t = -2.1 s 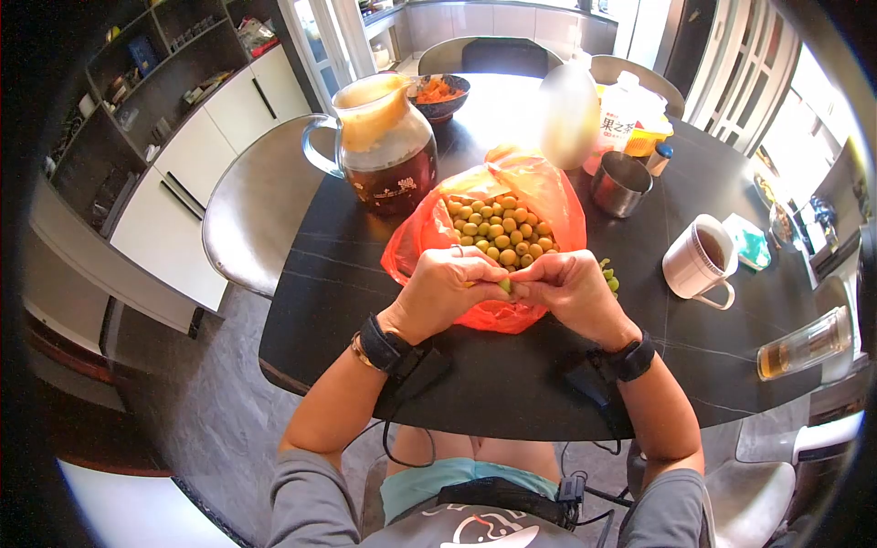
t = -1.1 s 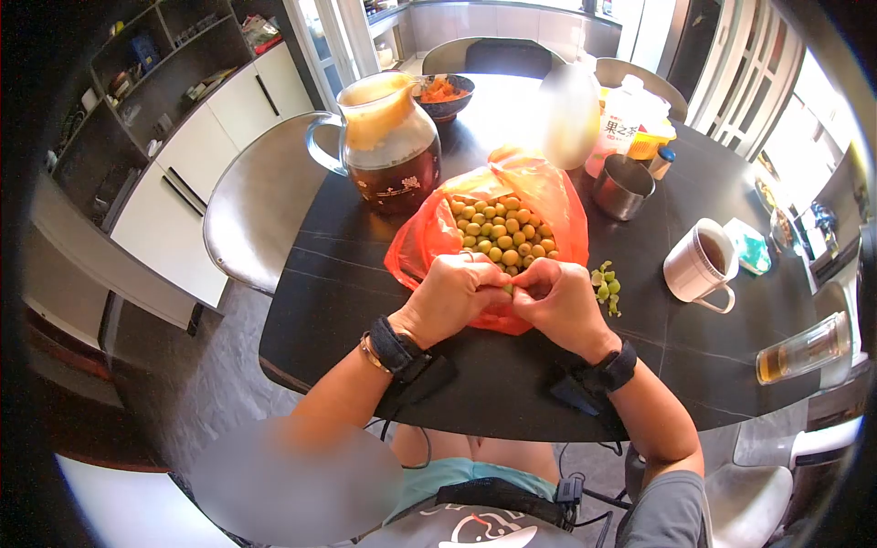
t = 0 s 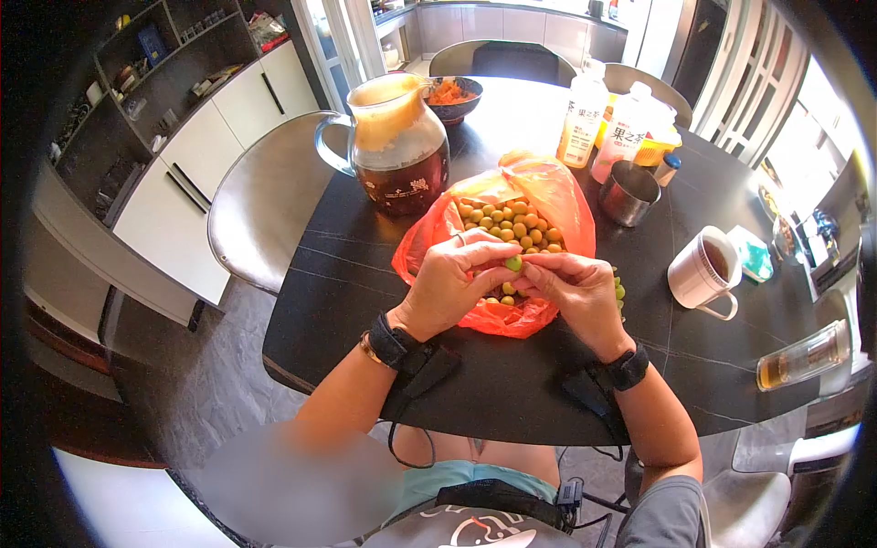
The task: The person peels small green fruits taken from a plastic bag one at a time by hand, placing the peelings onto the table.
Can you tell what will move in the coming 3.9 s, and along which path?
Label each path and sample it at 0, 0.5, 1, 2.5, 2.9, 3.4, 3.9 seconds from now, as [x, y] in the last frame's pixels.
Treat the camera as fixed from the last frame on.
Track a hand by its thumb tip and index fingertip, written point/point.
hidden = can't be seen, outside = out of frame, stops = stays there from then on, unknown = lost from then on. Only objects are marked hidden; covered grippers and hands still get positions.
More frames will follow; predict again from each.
small green fruit: [514, 263] [513, 275] [517, 281] [521, 274] stops
left hand: [508, 275]/[515, 249] [513, 287]/[518, 264] [510, 290]/[512, 273] [516, 281]/[523, 266] [516, 271]/[517, 255] [519, 277]/[523, 262] [518, 276]/[524, 261]
right hand: [530, 270]/[521, 261] [527, 279]/[518, 274] [522, 286]/[519, 286] [527, 280]/[522, 269] [527, 278]/[521, 266] [532, 278]/[523, 273] [538, 273]/[526, 272]

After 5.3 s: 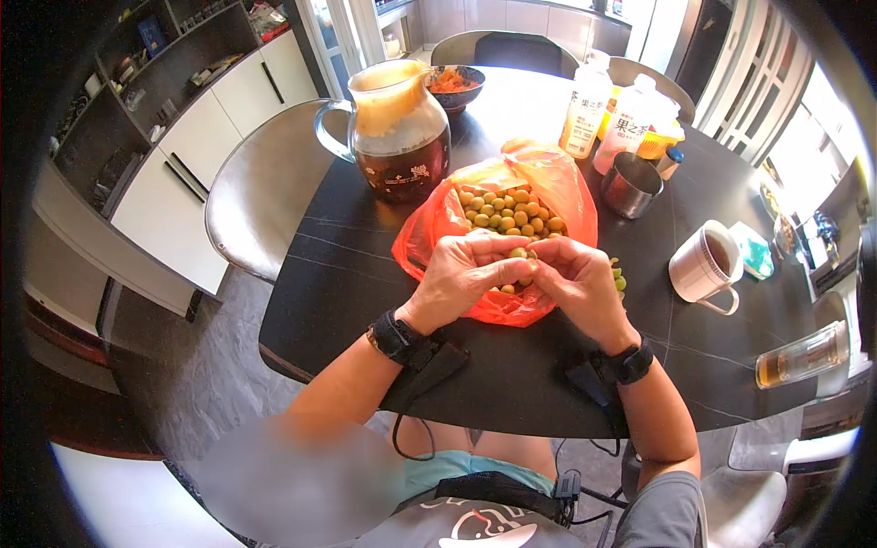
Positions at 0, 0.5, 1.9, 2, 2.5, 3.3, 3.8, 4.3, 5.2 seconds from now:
right hand: [532, 262]/[527, 251] [529, 269]/[524, 258] [531, 272]/[531, 267] [527, 270]/[525, 265] [527, 274]/[527, 268] [529, 271]/[523, 266] [535, 268]/[526, 258] [529, 262]/[523, 258] [535, 268]/[532, 272]

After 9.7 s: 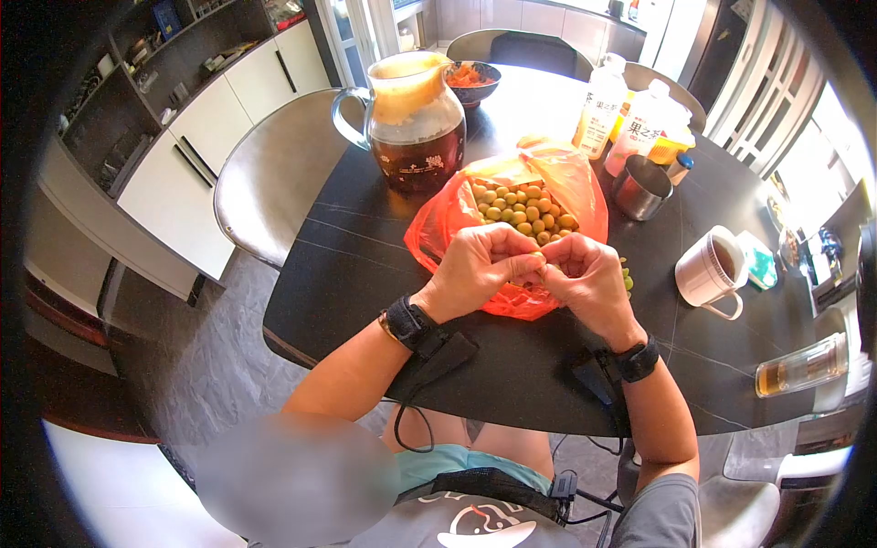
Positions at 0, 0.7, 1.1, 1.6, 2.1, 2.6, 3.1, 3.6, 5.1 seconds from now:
small green fruit: [540, 258] [542, 253] [532, 240] [527, 230] [551, 268] [541, 255] [547, 273] [542, 339] hidden
green fruit peel: hidden hidden [555, 244] [622, 265] [623, 264] hidden hidden hidden hidden
left hand: [537, 261]/[537, 252] [535, 261]/[545, 246] [529, 245]/[532, 227] [524, 238]/[525, 223] [541, 273]/[548, 253] [535, 255]/[531, 250] [499, 251]/[497, 241] [488, 270]/[486, 255] [518, 249]/[524, 230]
right hand: [540, 264]/[541, 257] [550, 259]/[548, 251] [550, 249]/[549, 236] [620, 277]/[623, 259] [625, 270]/[630, 255] [558, 279]/[553, 254] [556, 281]/[564, 274] [548, 344]/[557, 334] [543, 252]/[541, 240]

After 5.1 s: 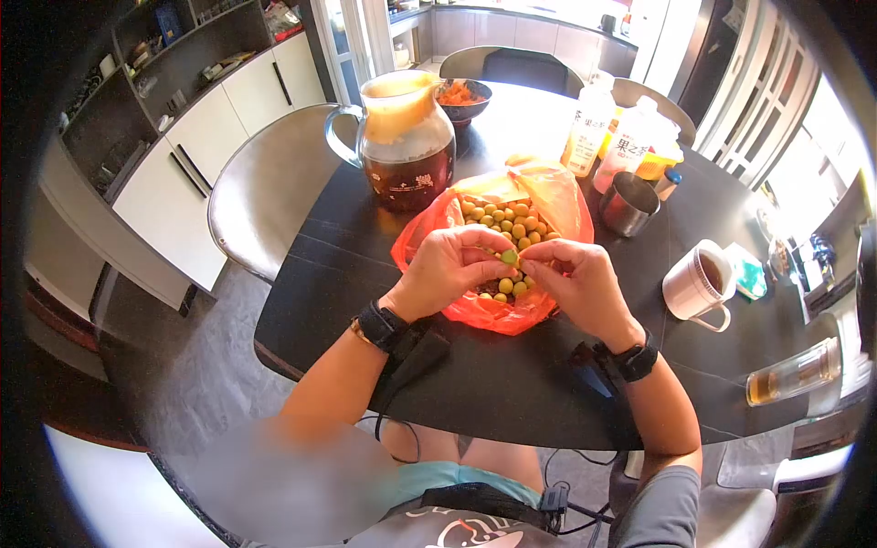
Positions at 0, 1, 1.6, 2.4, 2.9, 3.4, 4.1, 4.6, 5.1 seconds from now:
small green fruit: [508, 258] [512, 281] [514, 287] [518, 290] [519, 288] [516, 289] [518, 293] [517, 292] [513, 286]
left hand: [504, 267]/[511, 248] [510, 290]/[514, 268] [515, 300]/[517, 277] [520, 298]/[516, 285] [516, 300]/[514, 287] [515, 299]/[512, 286] [514, 307]/[514, 285] [513, 304]/[514, 288] [510, 294]/[511, 277]
right hand: [529, 270]/[527, 258] [526, 286]/[521, 279] [522, 293]/[519, 289] [525, 288]/[523, 285] [524, 289]/[521, 288] [523, 290]/[519, 289] [527, 303]/[523, 297] [523, 292]/[521, 289] [523, 292]/[520, 289]

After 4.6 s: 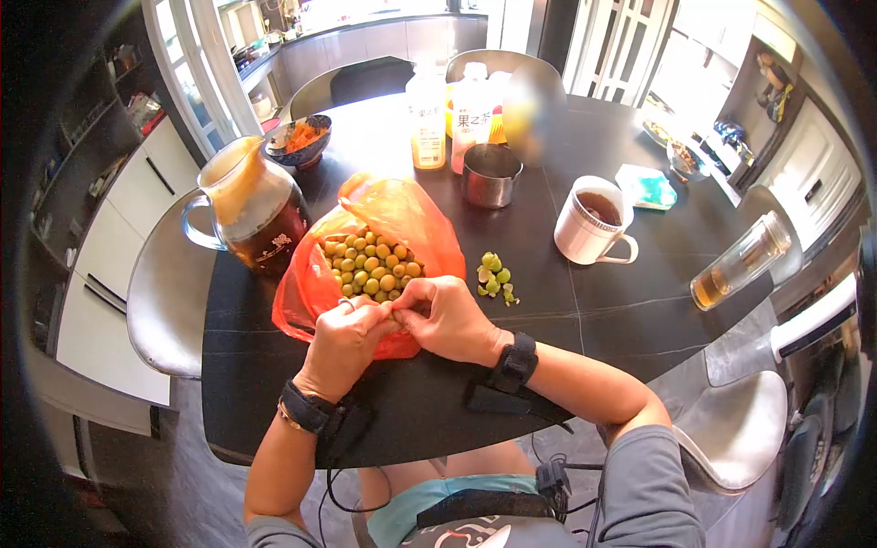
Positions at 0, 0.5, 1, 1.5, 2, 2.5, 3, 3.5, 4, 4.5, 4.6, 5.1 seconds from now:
small green fruit: [393, 314] [386, 310] [388, 306] [387, 301] [381, 291] [386, 304] [382, 291] [387, 301] [387, 298] [381, 291] [377, 291] [386, 303]
left hand: [394, 327]/[388, 312] [386, 319]/[381, 302] [388, 316]/[387, 301] [385, 309]/[385, 293] [382, 303]/[385, 279] [384, 313]/[387, 296] [381, 301]/[382, 275] [384, 310]/[387, 290] [384, 308]/[390, 289] [376, 298]/[386, 280] [380, 300]/[383, 275] [385, 314]/[382, 297]
right hand: [400, 311]/[398, 309] [398, 312]/[395, 310] [398, 310]/[399, 307] [400, 301]/[398, 297] [398, 293]/[390, 283] [397, 301]/[391, 298] [398, 292]/[391, 290] [397, 299]/[391, 295] [400, 297]/[394, 294] [394, 298]/[387, 288] [394, 301]/[385, 291] [393, 300]/[388, 299]

